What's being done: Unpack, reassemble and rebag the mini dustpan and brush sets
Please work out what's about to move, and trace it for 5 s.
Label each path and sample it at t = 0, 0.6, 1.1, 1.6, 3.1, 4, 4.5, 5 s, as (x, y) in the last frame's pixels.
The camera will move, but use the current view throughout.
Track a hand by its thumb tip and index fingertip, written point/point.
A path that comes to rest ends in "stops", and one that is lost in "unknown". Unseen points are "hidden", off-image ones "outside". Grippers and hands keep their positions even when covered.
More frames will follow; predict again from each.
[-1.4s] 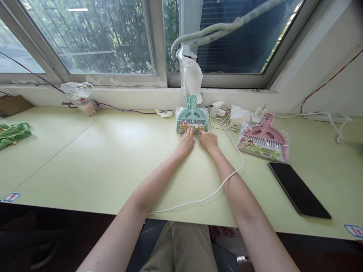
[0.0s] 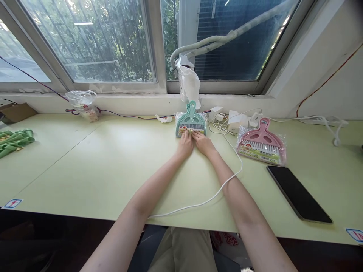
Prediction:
left hand: (191, 142)/(190, 132) (190, 142)/(191, 135) (187, 141)/(187, 133) (187, 141)/(187, 133) (187, 142)/(189, 133) (187, 142)/(188, 133) (173, 139)/(177, 135) (152, 142)/(156, 140)
right hand: (196, 140)/(191, 134) (200, 139)/(194, 134) (204, 138)/(201, 134) (203, 137)/(199, 134) (201, 138)/(197, 135) (202, 138)/(198, 133) (211, 143)/(206, 144) unknown

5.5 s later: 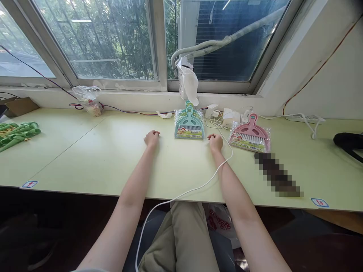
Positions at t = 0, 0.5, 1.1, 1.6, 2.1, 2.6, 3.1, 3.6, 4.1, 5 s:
teal mini dustpan: (189, 124) (190, 124) (192, 127) (180, 128) (178, 128) (182, 128) (183, 129) (180, 129) (171, 126) (176, 125)
teal mini brush with blue-grey bristles: (189, 125) (190, 126) (192, 128) (181, 128) (178, 128) (182, 128) (183, 129) (180, 129) (172, 125) (177, 124)
colorful paper label card: (189, 134) (190, 133) (194, 135) (183, 136) (176, 137) (190, 139) (190, 140) (179, 138) (175, 131) (180, 131)
clear plastic packaging bag: (189, 125) (189, 125) (191, 128) (179, 130) (178, 129) (183, 130) (183, 131) (180, 130) (172, 126) (176, 126)
left hand: (156, 135)/(159, 134) (157, 134)/(161, 134) (161, 133)/(163, 131) (173, 129)/(171, 126) (172, 129)/(169, 125) (174, 129)/(171, 125) (176, 130)/(173, 127) (174, 129)/(171, 126) (163, 123)/(159, 121) (162, 122)/(169, 124)
right hand: (212, 139)/(206, 137) (199, 132)/(204, 131) (207, 131)/(204, 132) (197, 129)/(195, 128) (179, 140)/(175, 135) (174, 142)/(172, 137) (174, 141)/(173, 140) (175, 140)/(173, 142) (173, 142)/(171, 144) (185, 132)/(187, 131)

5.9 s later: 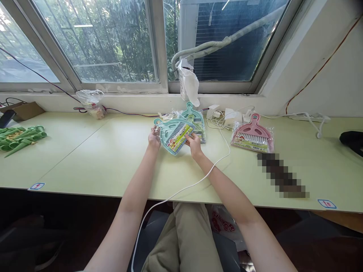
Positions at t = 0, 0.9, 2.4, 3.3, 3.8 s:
teal mini dustpan: (174, 134) (182, 132) (174, 134) (184, 142) (155, 135)
teal mini brush with blue-grey bristles: (175, 134) (183, 131) (174, 133) (186, 140) (200, 137)
colorful paper label card: (180, 138) (189, 135) (217, 143) (213, 143) (213, 143)
clear plastic packaging bag: (169, 131) (131, 134) stops
left hand: (152, 124)/(157, 123) (137, 132)/(140, 131) (162, 125)/(167, 126) (185, 129)/(187, 128) (151, 125)/(153, 131)
right hand: (184, 134)/(185, 132) (193, 133)/(194, 132) (218, 140)/(220, 136) (186, 133)/(189, 135) (197, 129)/(201, 134)

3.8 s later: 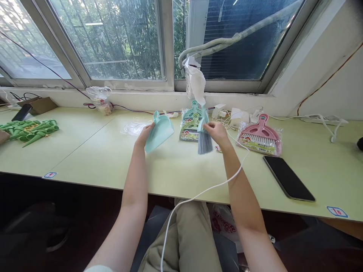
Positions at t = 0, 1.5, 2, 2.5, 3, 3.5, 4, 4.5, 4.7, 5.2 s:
teal mini dustpan: (159, 133) (162, 158) (165, 160) (167, 149) (180, 153) (182, 152) (191, 168) (193, 169) (194, 169) (195, 164)
teal mini brush with blue-grey bristles: (204, 136) (198, 164) (198, 164) (197, 163) (180, 152) (182, 151) (190, 166) (193, 168) (194, 168) (195, 163)
left hand: (156, 123)/(158, 129) (151, 131)/(153, 134) (170, 147)/(167, 145) (168, 137)/(169, 136) (179, 142)/(181, 139) (180, 137)/(180, 139) (186, 150)/(180, 156) (178, 152)/(178, 148) (178, 155)/(180, 151) (177, 150)/(178, 151)
right hand: (202, 129)/(206, 134) (204, 145)/(209, 151) (198, 159)/(199, 154) (193, 149)/(192, 147) (183, 141)/(182, 139) (184, 138)/(186, 135) (184, 153)/(184, 148) (187, 159)/(180, 156) (185, 159)/(187, 154) (186, 156)/(188, 155)

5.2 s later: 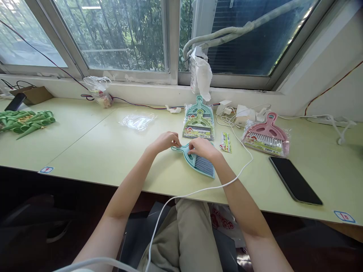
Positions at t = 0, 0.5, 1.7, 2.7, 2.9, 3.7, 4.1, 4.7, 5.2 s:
teal mini dustpan: (198, 161) (198, 161) (192, 143) (183, 127) (182, 126) (188, 130) (189, 131) (189, 129) (184, 125)
teal mini brush with blue-grey bristles: (198, 161) (199, 161) (192, 142) (183, 127) (182, 126) (188, 130) (189, 131) (189, 129) (184, 125)
colorful paper label card: (226, 142) (226, 142) (226, 142) (223, 145) (227, 139) (196, 140) (198, 139) (197, 138) (193, 131)
left hand: (180, 146)/(181, 148) (179, 149)/(180, 150) (189, 144)/(190, 138) (177, 132)/(176, 128) (177, 132)/(176, 127) (186, 138)/(184, 131) (187, 139)/(186, 131) (185, 139)/(183, 130) (181, 135)/(178, 125)
right hand: (189, 154)/(191, 152) (190, 155)/(191, 153) (194, 130)/(193, 133) (224, 137)/(226, 136) (227, 128)/(230, 127) (195, 129)/(203, 124) (200, 129)/(206, 124) stops

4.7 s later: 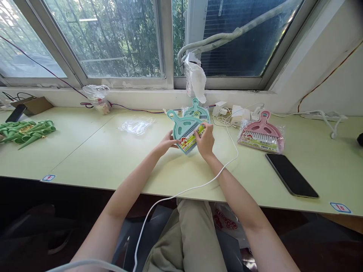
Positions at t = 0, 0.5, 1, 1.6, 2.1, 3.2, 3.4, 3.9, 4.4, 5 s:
teal mini dustpan: (187, 131) (181, 127) (180, 126) (180, 127) (181, 126) (178, 131) (178, 132) (178, 134) (176, 137) (181, 135)
teal mini brush with blue-grey bristles: (187, 131) (182, 127) (181, 125) (181, 126) (181, 126) (178, 131) (178, 132) (178, 134) (176, 136) (181, 134)
colorful paper label card: (192, 138) (188, 132) (188, 130) (188, 131) (188, 131) (187, 133) (186, 134) (185, 135) (184, 138) (187, 136)
clear plastic packaging bag: (136, 126) (136, 126) (136, 126) (136, 126) (136, 126) (134, 132) (134, 131) (140, 130) (146, 131) (158, 119)
left hand: (183, 141)/(180, 132) (179, 137)/(176, 128) (177, 135)/(174, 127) (177, 135)/(174, 128) (177, 136)/(175, 128) (131, 133)/(137, 132) (137, 128)/(142, 126) (148, 136)/(152, 137) (151, 135)/(154, 133) (155, 130)/(158, 124)
right hand: (197, 131)/(200, 124) (195, 129)/(202, 124) (189, 131)/(192, 128) (190, 133)/(192, 129) (190, 132)/(192, 129) (188, 135)/(190, 132) (187, 135)/(189, 132) (187, 136)/(188, 133) (185, 138)/(186, 135) (188, 137)/(189, 133)

